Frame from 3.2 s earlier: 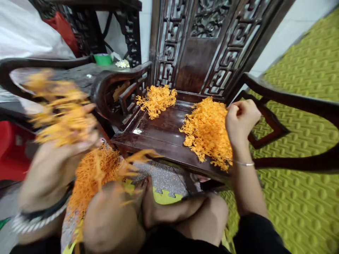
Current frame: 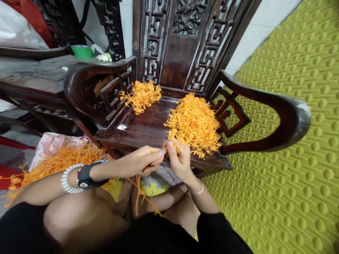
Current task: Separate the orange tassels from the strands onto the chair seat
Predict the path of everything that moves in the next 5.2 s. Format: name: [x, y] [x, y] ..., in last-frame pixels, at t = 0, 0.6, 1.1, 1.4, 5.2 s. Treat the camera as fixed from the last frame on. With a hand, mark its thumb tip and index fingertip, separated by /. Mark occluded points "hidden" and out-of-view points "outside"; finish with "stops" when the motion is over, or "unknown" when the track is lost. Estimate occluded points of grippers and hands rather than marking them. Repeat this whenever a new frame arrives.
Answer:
orange tassel strand: [156, 151] [170, 184] hidden hidden hidden
left hand: [166, 153]/[153, 167] [164, 183]/[137, 196] unknown
right hand: [168, 146]/[163, 155] [200, 177]/[177, 170] unknown

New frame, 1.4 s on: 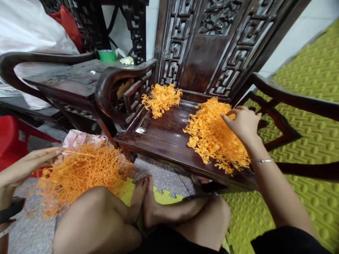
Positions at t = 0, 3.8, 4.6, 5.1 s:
orange tassel strand: hidden hidden [243, 114] [209, 143]
tangled bunch of orange tassel strands: hidden [264, 186] [187, 123] [167, 106]

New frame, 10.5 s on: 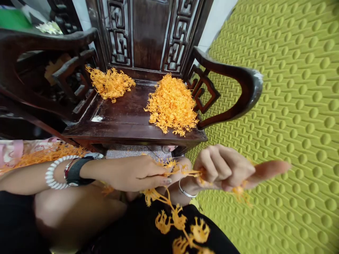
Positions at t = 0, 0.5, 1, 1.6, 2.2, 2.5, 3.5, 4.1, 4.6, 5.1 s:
orange tassel strand: [169, 190] [163, 199] [158, 179] [157, 151] [144, 145] [133, 138] [142, 165] [131, 172] [144, 167] [158, 173]
left hand: [170, 182]/[155, 189] [156, 189]/[140, 198] [141, 160]/[149, 165] [144, 146]/[157, 133] [142, 133]/[150, 132] [139, 120]/[138, 134] [156, 144]/[149, 159] [150, 150]/[146, 159] [166, 159]/[151, 170] [172, 166]/[149, 177]
right hand: [295, 169]/[237, 186] [321, 155]/[279, 199] unknown

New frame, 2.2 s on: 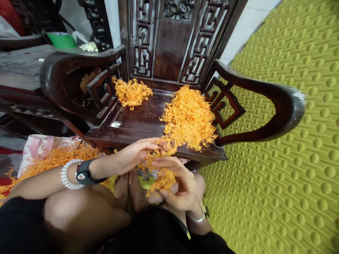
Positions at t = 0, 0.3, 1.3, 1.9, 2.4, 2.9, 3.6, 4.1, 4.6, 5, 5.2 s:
orange tassel strand: [160, 161] [149, 152] [155, 181] [142, 186] [157, 184] [174, 196] [177, 195] [158, 172] [144, 156] [152, 155] [153, 160]
left hand: [158, 148]/[167, 147] [157, 134]/[155, 149] [171, 160]/[162, 174] [163, 165]/[159, 174] [181, 180]/[164, 188] [189, 191]/[164, 198] [184, 193]/[153, 198] [168, 157]/[150, 173] [158, 134]/[152, 145] [165, 132]/[158, 147] [164, 133]/[158, 148]
right hand: [158, 194]/[158, 173] [160, 210]/[162, 198] [163, 143]/[170, 149] [153, 152]/[158, 154] [201, 152]/[194, 174] [264, 175]/[222, 199] [311, 191]/[227, 205] [211, 104]/[207, 106] [190, 102]/[201, 100] [161, 158]/[169, 114] [165, 150]/[166, 115]

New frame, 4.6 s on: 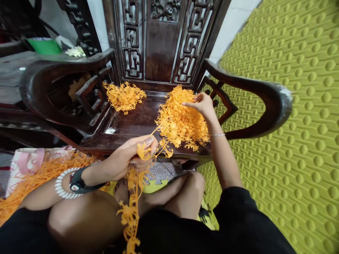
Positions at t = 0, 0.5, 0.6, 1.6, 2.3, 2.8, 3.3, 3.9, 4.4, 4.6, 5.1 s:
orange tassel strand: [140, 166] [149, 164] [151, 169] [157, 177] [158, 183] [162, 202] [162, 190] [163, 189] [146, 158] [144, 153] [152, 171]
left hand: [153, 141]/[148, 153] [160, 138]/[154, 154] [160, 140]/[154, 157] [169, 149]/[166, 157] [179, 181]/[166, 192] [178, 196]/[155, 209] [163, 175]/[158, 191] [166, 170]/[147, 184] [138, 115]/[151, 134] [131, 108]/[149, 112] [151, 112]/[169, 112]
right hand: [183, 103]/[194, 99] [159, 166]/[164, 119] [161, 157]/[161, 120] [178, 133]/[166, 149] [235, 163]/[215, 181] [283, 188]/[236, 194] unknown

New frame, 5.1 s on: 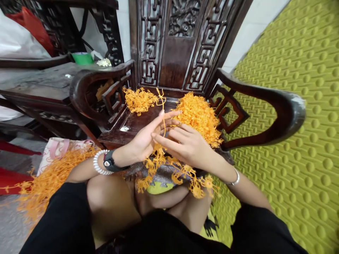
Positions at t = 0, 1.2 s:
orange tassel strand: [162, 161] [173, 157]
left hand: [165, 111]/[179, 113] [172, 154]/[174, 140]
right hand: [168, 142]/[158, 139] [258, 155]/[228, 164]

